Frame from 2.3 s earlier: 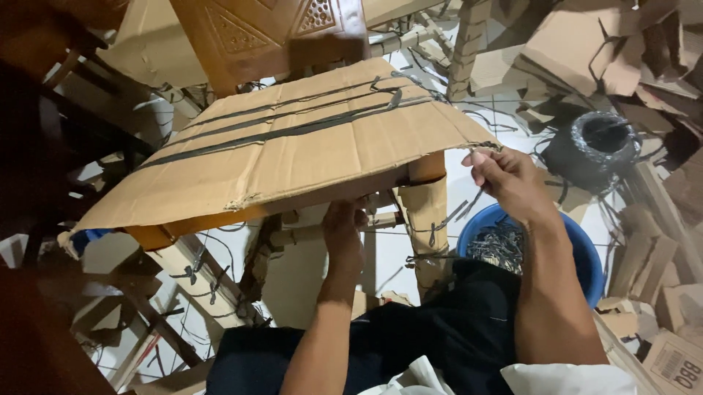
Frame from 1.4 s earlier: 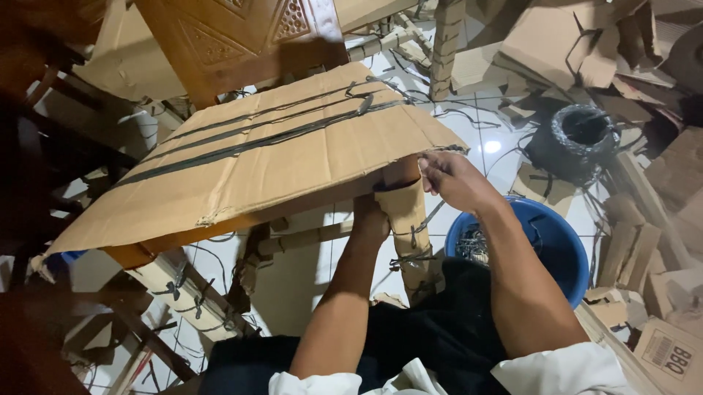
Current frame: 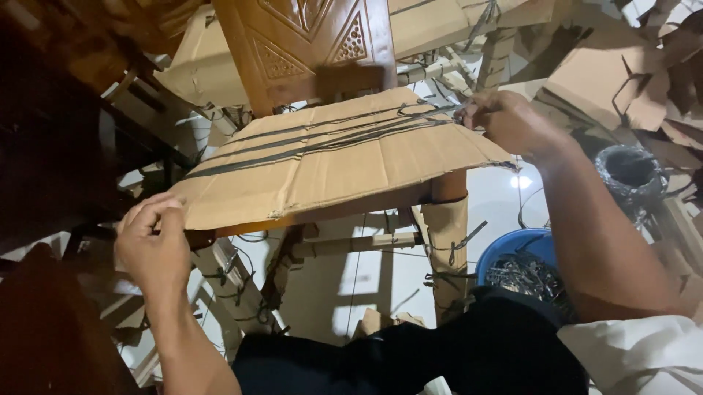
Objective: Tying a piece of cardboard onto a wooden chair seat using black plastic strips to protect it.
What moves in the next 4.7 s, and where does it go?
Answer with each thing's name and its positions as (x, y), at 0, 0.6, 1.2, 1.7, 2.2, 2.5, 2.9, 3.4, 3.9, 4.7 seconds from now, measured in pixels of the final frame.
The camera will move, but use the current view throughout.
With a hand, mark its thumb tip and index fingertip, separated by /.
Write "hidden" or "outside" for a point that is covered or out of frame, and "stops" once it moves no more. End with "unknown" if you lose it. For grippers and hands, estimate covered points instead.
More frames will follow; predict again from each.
black plastic strip: (324, 146) (318, 144) (317, 162) (323, 223) (334, 276) (343, 292) (343, 291) (353, 290) (345, 259) (352, 219)
left hand: (172, 208)/(185, 197) (176, 192)/(171, 193) (187, 197)/(180, 210) (178, 271)/(182, 267) (203, 335)/(196, 319) (216, 352)/(207, 335) (227, 338)/(208, 322) (374, 301)/(373, 286) (351, 256)/(354, 256) (355, 213)/(360, 218)
right hand: (495, 126)/(470, 132) (430, 120)/(459, 133) (445, 146)/(456, 141) (479, 198)/(470, 199) (504, 259)/(478, 234) (494, 269)/(485, 251) (491, 268)/(479, 250) (485, 260)/(489, 268) (514, 228)/(504, 246) (505, 183)/(502, 181)

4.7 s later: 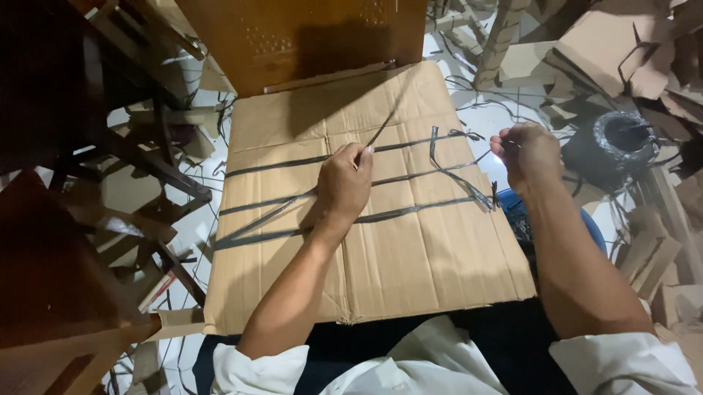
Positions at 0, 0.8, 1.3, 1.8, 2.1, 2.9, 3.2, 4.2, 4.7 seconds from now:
black plastic strip: (360, 159) (365, 136) (371, 132) (370, 137) (370, 140) (333, 148) (322, 146) (328, 115) (334, 115)
black plastic strip: (362, 219) (362, 219) (362, 219) (362, 219) (362, 219) (362, 219) (362, 219) (362, 219) (343, 204)
left hand: (366, 150)/(370, 156) (371, 132)/(373, 133) (380, 128)/(380, 134) (390, 131)/(391, 131) (390, 131)/(392, 131) (333, 151)/(341, 144) (245, 182)/(264, 167) (221, 156)/(218, 157) (287, 224)/(284, 207)
right hand: (514, 132)/(511, 129) (447, 91)/(440, 105) (439, 105)/(438, 86) (421, 117)/(415, 107) (417, 115)/(414, 89) (415, 112)/(428, 120) (417, 110)/(428, 120) (432, 100)/(438, 116) (436, 96)/(446, 113)

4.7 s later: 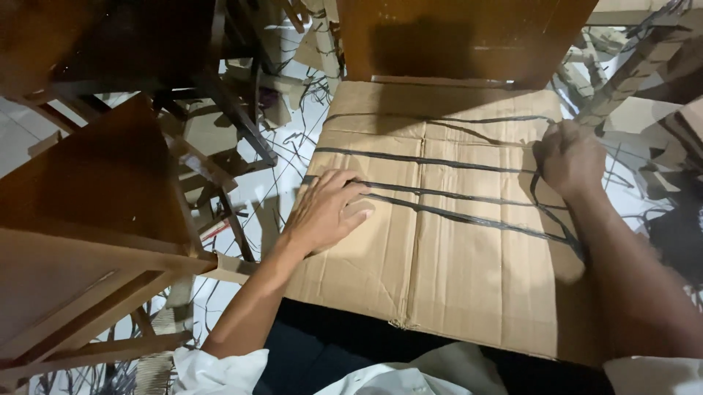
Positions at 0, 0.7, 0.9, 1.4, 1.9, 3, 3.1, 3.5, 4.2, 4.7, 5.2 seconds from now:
black plastic strip: (428, 210) (425, 220) (426, 218) (426, 219) (423, 229) (426, 238) (426, 235) (424, 234) (424, 239) stops
left hand: (367, 212)/(368, 194) (330, 198)/(321, 210) (308, 192)/(299, 203) (291, 193)/(292, 204) (293, 204)/(280, 221) (539, 272)/(539, 249) (570, 277)/(565, 256) (595, 290)/(585, 269) (601, 276)/(590, 282) stops
right hand: (553, 129)/(555, 149) (551, 142)/(558, 152) (550, 144)/(557, 152) (549, 139)/(557, 152) (550, 140)/(555, 154) (549, 130)/(544, 142) (548, 131)/(543, 143) (547, 137)/(542, 143) (548, 142)/(537, 143) stops

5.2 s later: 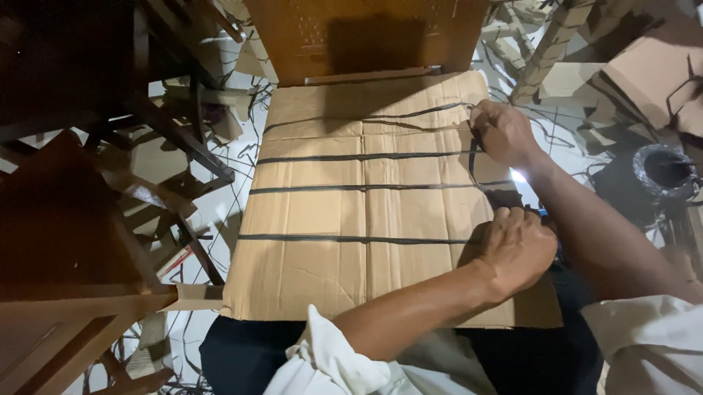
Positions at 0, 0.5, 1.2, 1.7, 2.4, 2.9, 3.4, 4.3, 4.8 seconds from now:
black plastic strip: (379, 239) (402, 235) stops
left hand: (542, 242)/(532, 246) (454, 124)/(453, 112) (492, 92)/(487, 110) (490, 100)/(485, 113) (494, 103)/(486, 111) (498, 96)/(482, 117) (489, 92)/(479, 110) (489, 91)/(478, 111) (475, 85)/(470, 101)
right hand: (478, 121)/(470, 126) (484, 111)/(474, 124) (548, 99)/(540, 90) (533, 68)/(511, 70) (490, 72)/(473, 72) (508, 97)/(501, 96) (514, 116)/(504, 124) (493, 113)/(503, 87) (489, 108)/(485, 96)

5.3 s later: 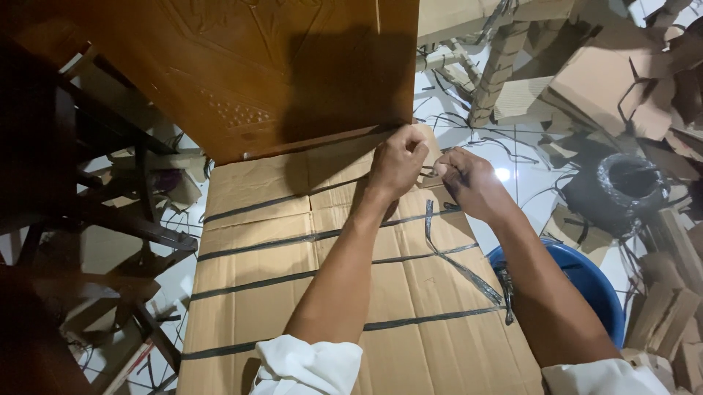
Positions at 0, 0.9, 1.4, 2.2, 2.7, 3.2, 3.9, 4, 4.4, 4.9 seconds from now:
left hand: (426, 146)/(425, 141) (436, 164)/(440, 164) (429, 155)/(432, 154) (414, 149)/(413, 141) (419, 165)/(428, 155) (434, 161)/(437, 163) (437, 157)/(432, 164) (439, 157)/(433, 165) (446, 154)/(450, 163) (445, 146)/(445, 162)
right hand: (443, 167)/(439, 174) (444, 158)/(440, 174) (439, 161)/(442, 174) (440, 168)/(435, 180) (442, 157)/(438, 179) (444, 157)/(440, 177) (459, 165)/(458, 177) (456, 174)/(457, 184) (465, 161)/(461, 171) (462, 151)/(460, 162)

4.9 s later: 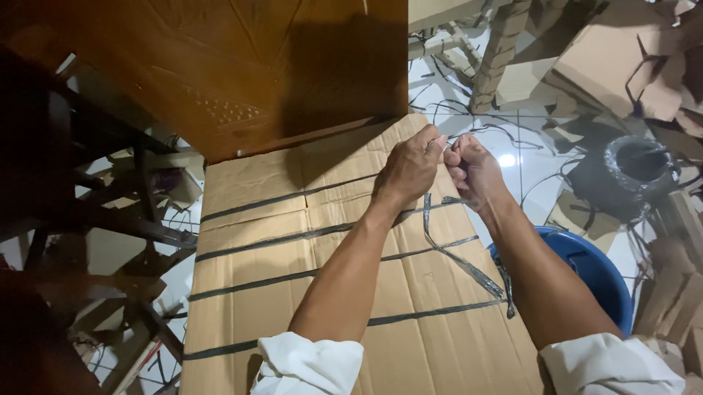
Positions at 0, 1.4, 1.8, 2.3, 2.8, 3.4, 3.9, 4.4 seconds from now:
left hand: (440, 137)/(440, 153) (453, 160)/(461, 156) (454, 158)/(459, 158) (456, 159)/(463, 157) (449, 153)/(456, 152) (450, 155)/(455, 135) (449, 153)/(451, 128) (447, 150)/(449, 126)
right hand: (459, 141)/(457, 153) (471, 145)/(467, 164) (474, 153)/(455, 125) (463, 160)/(455, 164) (456, 165)/(452, 172) (456, 162)/(452, 167) (459, 160)/(453, 160) (449, 160)/(450, 160)

